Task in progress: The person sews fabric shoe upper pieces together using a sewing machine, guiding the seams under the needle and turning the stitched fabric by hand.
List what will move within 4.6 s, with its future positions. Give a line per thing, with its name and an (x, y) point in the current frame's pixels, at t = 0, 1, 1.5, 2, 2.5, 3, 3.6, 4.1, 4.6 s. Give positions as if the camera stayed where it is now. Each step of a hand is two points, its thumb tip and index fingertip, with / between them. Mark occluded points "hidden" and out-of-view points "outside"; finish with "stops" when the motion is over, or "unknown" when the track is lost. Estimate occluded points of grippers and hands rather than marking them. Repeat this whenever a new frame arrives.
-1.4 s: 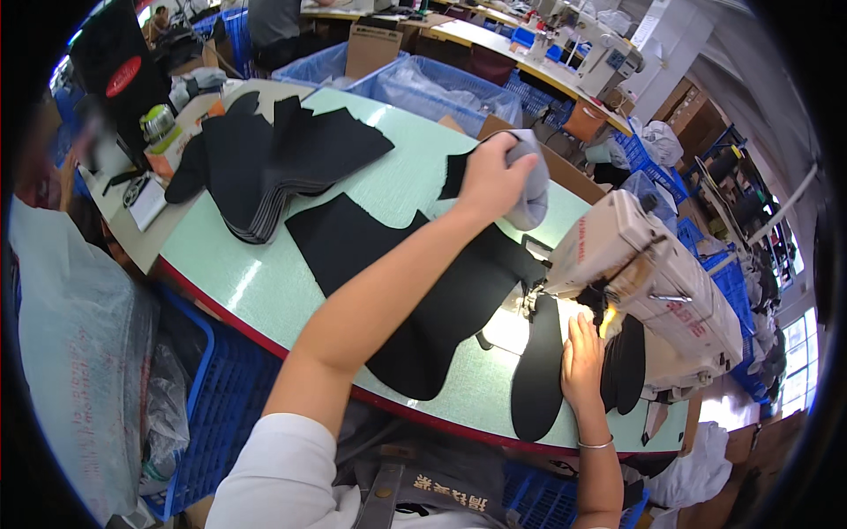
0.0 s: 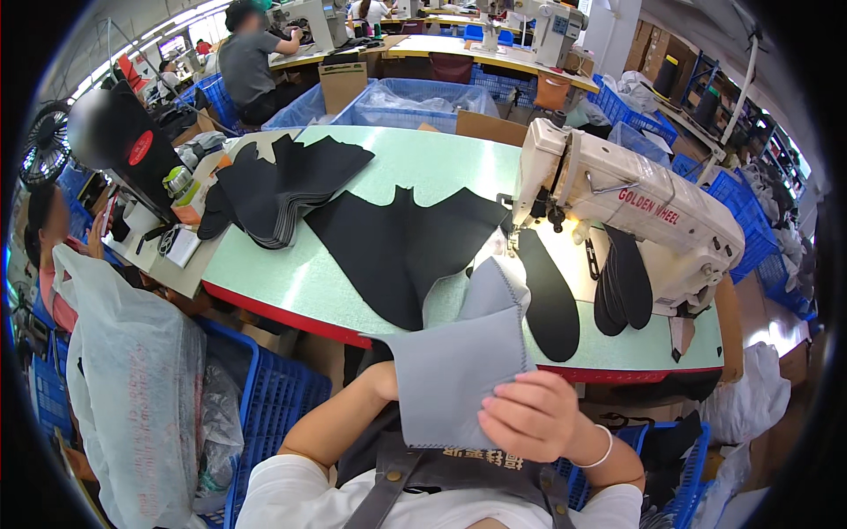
grey stitched shoe upper: (461, 370) (462, 418) (742, 389) hidden hidden hidden hidden hidden hidden
black bat-shaped fabric piece: (406, 249) (406, 249) (406, 249) (379, 239) (377, 246) (391, 243) (389, 237) (393, 274) (396, 276)
black fabric sole piece: (549, 299) (549, 299) (549, 299) (549, 299) (554, 275) (556, 273) (549, 271) (541, 273) (537, 272)
left hand: (431, 420)/(483, 383) (386, 456)/(408, 453) (473, 344)/(500, 331) (472, 252)/(476, 222) (473, 266)/(475, 229) (495, 265)/(504, 231) (481, 274)/(493, 236) (491, 305)/(497, 259) (484, 319)/(497, 270)
right hand: (491, 420)/(485, 414) (540, 432)/(560, 409) unknown

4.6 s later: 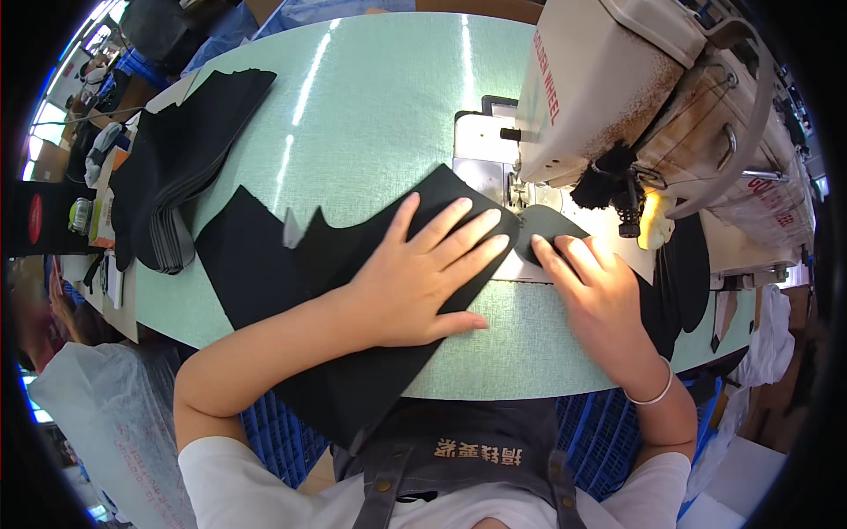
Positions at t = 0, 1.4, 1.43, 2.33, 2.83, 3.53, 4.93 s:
black bat-shaped fabric piece: (331, 271) (280, 335) (280, 335) (269, 348) (267, 186) (261, 176) (178, 140)
black fabric sole piece: (556, 230) (619, 269) (619, 269) (619, 269) (615, 309) (682, 263) (685, 258)
left hand: (475, 319)/(491, 236) (380, 318)/(335, 245) (374, 309)/(322, 240) (355, 301)/(317, 255) (305, 120)/(290, 94) (361, 109)/(318, 80) (273, 68)/(253, 10)
right hand: (568, 282)/(552, 243) (497, 261)/(492, 248) (500, 267)/(499, 252) (601, 336)/(617, 331) (596, 352)/(649, 289) (688, 266)/(707, 214) (620, 317)/(619, 317)

